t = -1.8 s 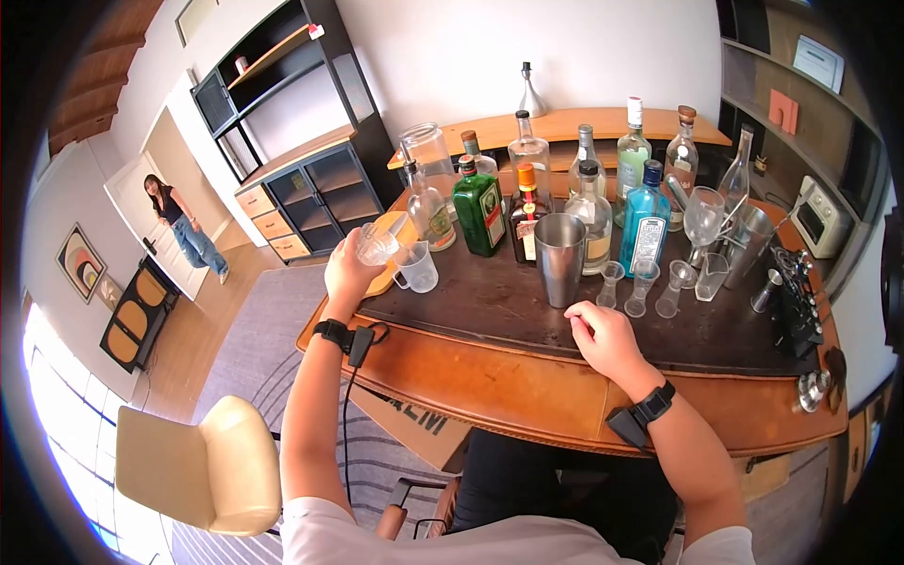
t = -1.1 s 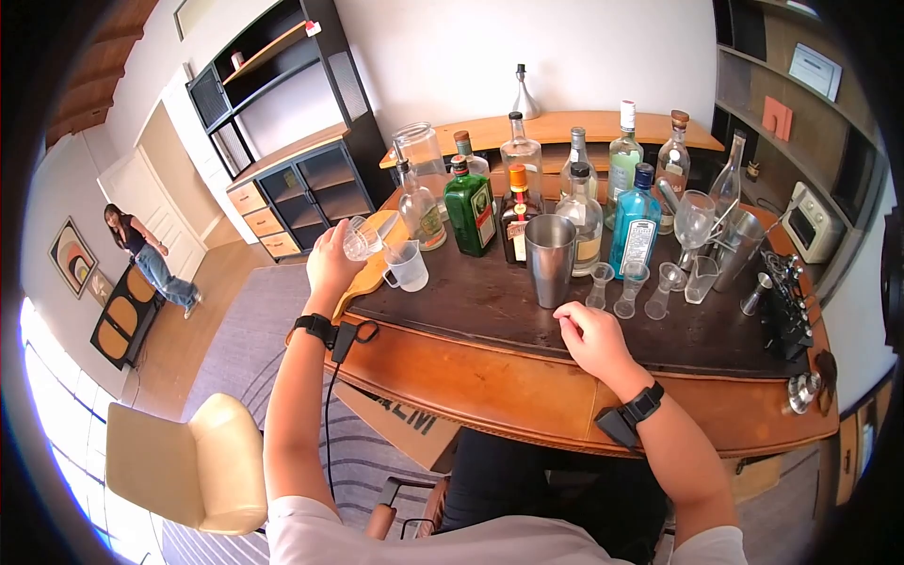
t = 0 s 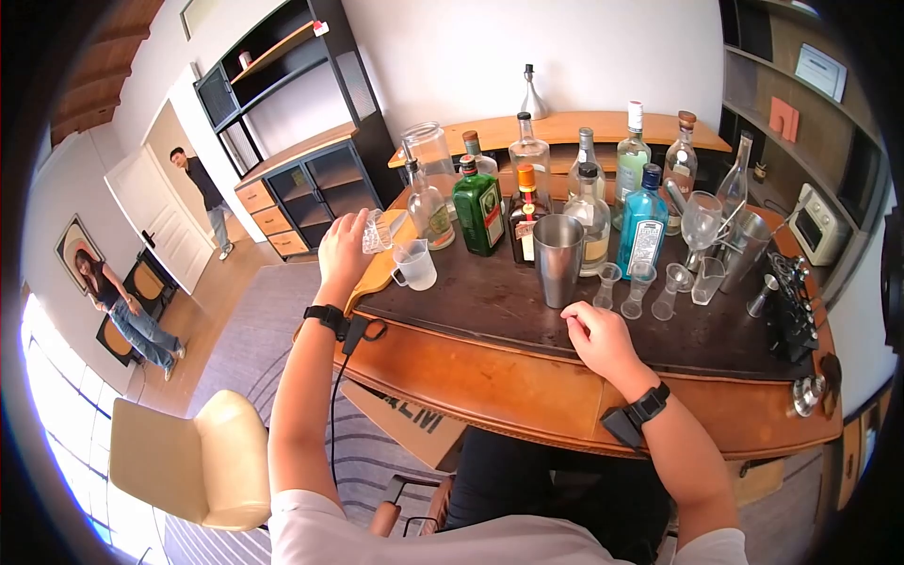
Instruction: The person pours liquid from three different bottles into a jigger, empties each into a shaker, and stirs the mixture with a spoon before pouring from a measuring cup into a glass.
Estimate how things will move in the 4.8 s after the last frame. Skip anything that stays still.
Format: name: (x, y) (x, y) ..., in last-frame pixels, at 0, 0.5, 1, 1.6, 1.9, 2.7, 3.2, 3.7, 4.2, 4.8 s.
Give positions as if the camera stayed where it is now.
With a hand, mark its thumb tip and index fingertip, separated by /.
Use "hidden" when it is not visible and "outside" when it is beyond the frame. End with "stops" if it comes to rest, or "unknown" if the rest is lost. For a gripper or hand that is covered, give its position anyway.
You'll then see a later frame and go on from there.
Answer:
clear textured glass tumbler: (376, 234) (388, 231) (404, 229) (403, 232) (403, 233) (405, 231) (486, 266) (502, 277) stops
left hand: (372, 246)/(365, 210) (376, 239)/(389, 211) (393, 232)/(407, 210) (389, 233)/(404, 212) (387, 233)/(404, 212) (389, 232)/(405, 207) (498, 277)/(468, 249) (517, 291)/(484, 260) (480, 227)/(453, 219) (485, 205)/(458, 183)

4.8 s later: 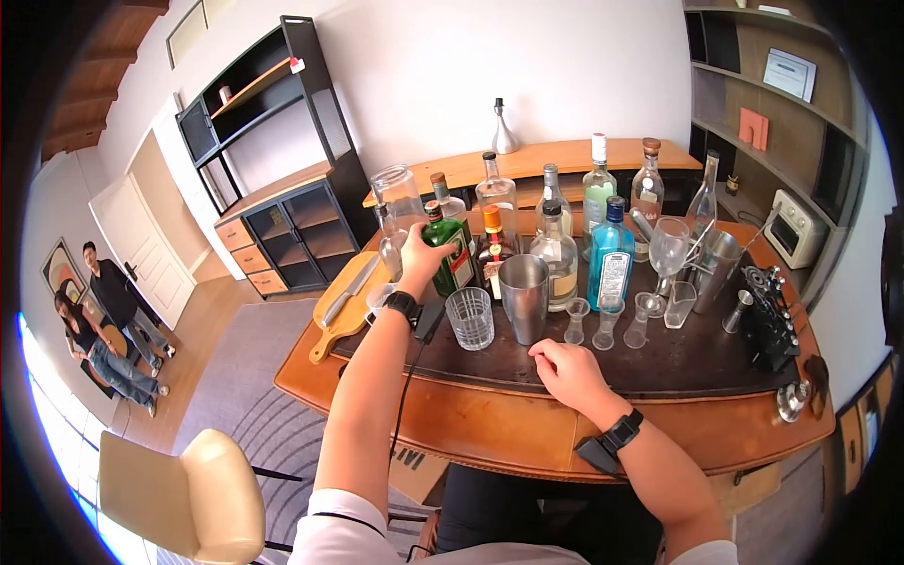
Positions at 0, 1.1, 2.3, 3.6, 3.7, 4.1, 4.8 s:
right hand: (540, 359)/(537, 353) (532, 364)/(529, 358) (417, 217)/(427, 214) (417, 227)/(430, 220) (418, 229)/(428, 220) (422, 222)/(430, 216) (418, 229)/(421, 217)

